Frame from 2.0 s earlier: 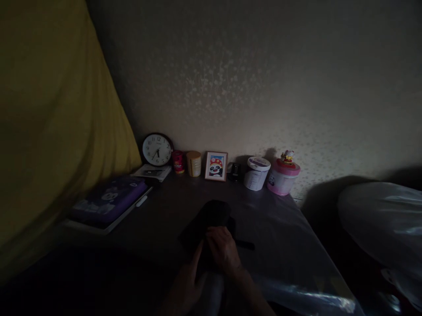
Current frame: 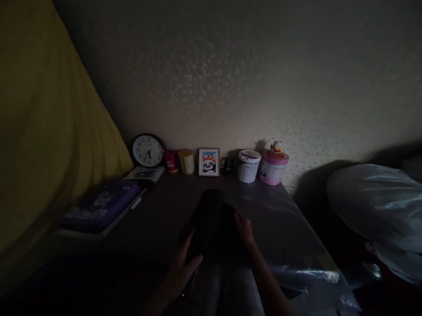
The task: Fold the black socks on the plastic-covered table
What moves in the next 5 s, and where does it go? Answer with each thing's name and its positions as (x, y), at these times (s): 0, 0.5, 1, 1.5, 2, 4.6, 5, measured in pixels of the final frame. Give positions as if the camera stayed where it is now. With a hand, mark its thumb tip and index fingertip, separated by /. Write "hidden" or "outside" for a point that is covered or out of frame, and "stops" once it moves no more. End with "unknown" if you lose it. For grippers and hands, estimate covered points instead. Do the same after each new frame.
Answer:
black folding umbrella: (210, 226) (209, 228) (208, 228) (203, 226) (201, 225) stops
left hand: (200, 252)/(195, 229) (201, 261)/(198, 234) stops
right hand: (234, 213)/(231, 217) (226, 206)/(224, 209) (219, 206)/(217, 206) (204, 228)/(200, 227) (211, 224)/(205, 220) (209, 229)/(207, 218) (204, 234)/(199, 226)

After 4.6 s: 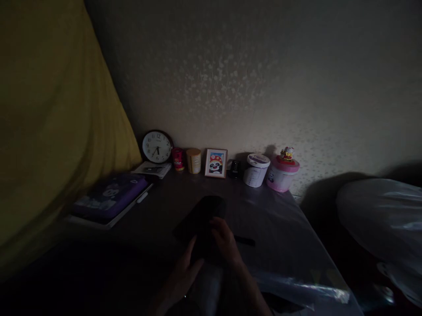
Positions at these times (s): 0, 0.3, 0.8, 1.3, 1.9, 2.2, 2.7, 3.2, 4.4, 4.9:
black folding umbrella: (204, 227) (203, 224) (203, 226) (202, 224) (212, 221) (216, 223) (210, 228) (207, 230) (200, 225) (204, 229)
right hand: (213, 231)/(212, 220) (208, 236)/(203, 227) (218, 215)/(212, 211) (230, 217)/(226, 215) (232, 217)/(229, 219) (243, 214)/(242, 224) (227, 206)/(229, 215) (219, 208)/(218, 209) (202, 236)/(196, 234) (217, 210)/(211, 208)

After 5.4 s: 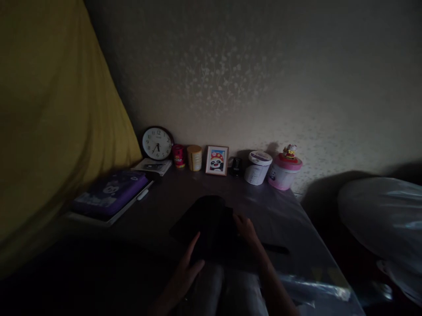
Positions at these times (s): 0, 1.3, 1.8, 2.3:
right hand: (233, 216)/(231, 219) (224, 207)/(223, 212) (217, 207)/(215, 206) (207, 228)/(202, 220)

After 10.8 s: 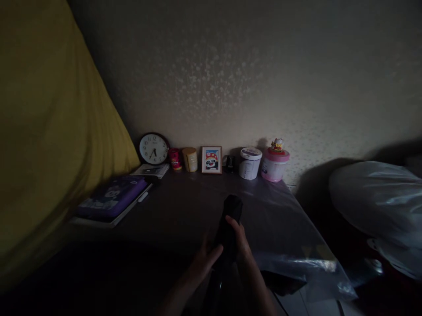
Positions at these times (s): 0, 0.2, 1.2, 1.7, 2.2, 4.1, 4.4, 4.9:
black folding umbrella: (227, 233) (224, 233) (213, 230) (215, 230) (213, 229) (216, 225) (214, 225) (219, 226)
left hand: (221, 245)/(213, 231) (228, 248)/(224, 234) (216, 239)/(218, 230) (220, 243)/(215, 224) (217, 248)/(212, 224) unknown
right hand: (228, 216)/(225, 215) (224, 217)/(231, 210) (230, 218)/(231, 222) (222, 226)/(223, 229) (214, 227)/(215, 224) (225, 219)/(224, 220) (238, 214)/(237, 214) (227, 211)/(225, 213)

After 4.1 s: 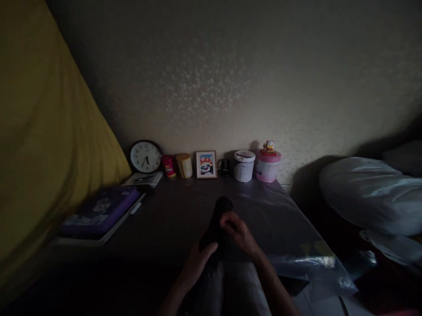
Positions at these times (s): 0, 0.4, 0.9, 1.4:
right hand: (223, 223)/(222, 224) (237, 217)/(236, 217) (225, 215)/(223, 217) (225, 223)/(226, 214)

